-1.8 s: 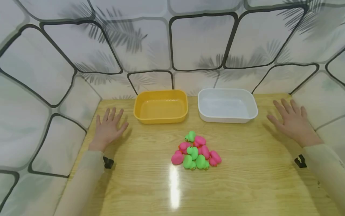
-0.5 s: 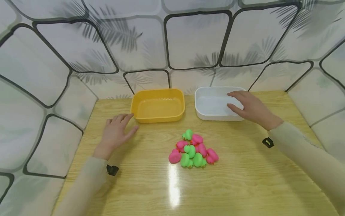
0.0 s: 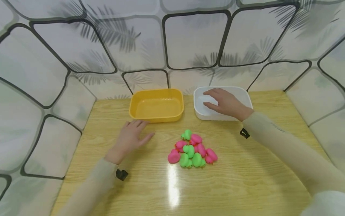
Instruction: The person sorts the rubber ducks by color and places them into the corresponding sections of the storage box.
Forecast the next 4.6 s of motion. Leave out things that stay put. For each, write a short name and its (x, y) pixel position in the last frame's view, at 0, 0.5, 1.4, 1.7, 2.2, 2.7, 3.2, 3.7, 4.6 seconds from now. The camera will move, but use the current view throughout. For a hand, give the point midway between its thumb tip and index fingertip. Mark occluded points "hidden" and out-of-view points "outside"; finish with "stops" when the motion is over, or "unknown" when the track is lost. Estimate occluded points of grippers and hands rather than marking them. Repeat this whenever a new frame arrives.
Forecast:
pink rubber duck: (211, 156) (211, 156) (211, 156) (214, 157) (214, 158) (210, 147) (183, 121) (158, 104) (157, 103)
left hand: (152, 128) (176, 140) (213, 158) (213, 157) (213, 157) (210, 148) (183, 122) (158, 105) (151, 100)
right hand: (204, 100) (188, 101) (181, 103) (181, 102) unknown

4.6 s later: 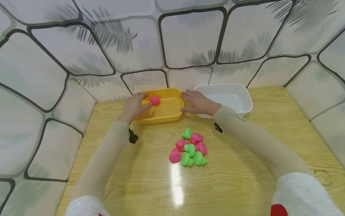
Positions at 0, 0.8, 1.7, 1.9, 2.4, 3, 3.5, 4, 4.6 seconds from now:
pink rubber duck: (175, 156) (175, 156) (175, 156) (175, 156) (172, 155) (161, 134) (152, 116) (147, 105) (162, 115)
left hand: (150, 100) (164, 123) (177, 154) (176, 156) (173, 155) (161, 134) (152, 116) (147, 104) (147, 109)

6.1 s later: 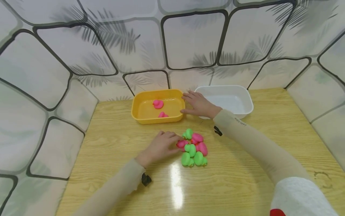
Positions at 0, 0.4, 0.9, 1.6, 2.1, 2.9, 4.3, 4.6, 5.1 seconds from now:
pink rubber duck: (182, 144) (182, 145) (177, 142) (164, 131) (155, 118) (144, 99) (150, 110) stops
left hand: (183, 146) (182, 145) (176, 141) (162, 130) (153, 117) (144, 98) (159, 114) (172, 124) (195, 141)

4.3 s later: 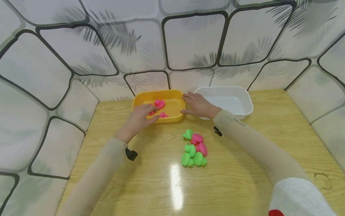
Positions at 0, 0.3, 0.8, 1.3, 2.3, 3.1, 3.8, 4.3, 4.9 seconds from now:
pink rubber duck: (202, 149) (202, 149) (202, 149) (202, 149) (204, 149) (188, 133) (162, 110) (146, 105) (145, 111)
green rubber duck: (191, 151) (191, 151) (191, 151) hidden hidden (184, 146) stops
left hand: (159, 115) (173, 124) (195, 142) (203, 147) (205, 148) (190, 134) (163, 111) (148, 106) (151, 109)

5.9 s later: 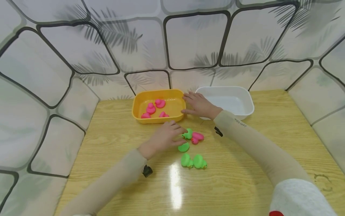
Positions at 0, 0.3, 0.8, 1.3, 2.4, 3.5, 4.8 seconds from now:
pink rubber duck: (198, 137) (198, 137) (199, 138) (199, 138) (173, 123) (166, 100) (166, 106)
left hand: (187, 138) (193, 140) (199, 140) (200, 138) (174, 122) (167, 100) (173, 106)
right hand: (182, 105) (182, 105) (182, 105) (182, 105) (182, 105) (182, 105) (185, 117)

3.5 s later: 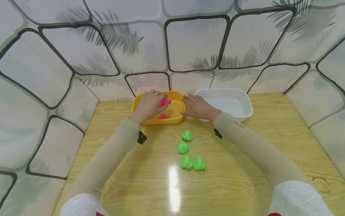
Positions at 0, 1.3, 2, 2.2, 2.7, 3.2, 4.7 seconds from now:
green rubber duck: (188, 136) (188, 136) (188, 136) (187, 136) (187, 137) (188, 136) (207, 129)
left hand: (167, 102) (173, 108) (184, 108) (187, 107) (194, 105) (198, 105) (197, 105)
right hand: (182, 106) (185, 119) (187, 134) (187, 135) (186, 136) (187, 136) (208, 129)

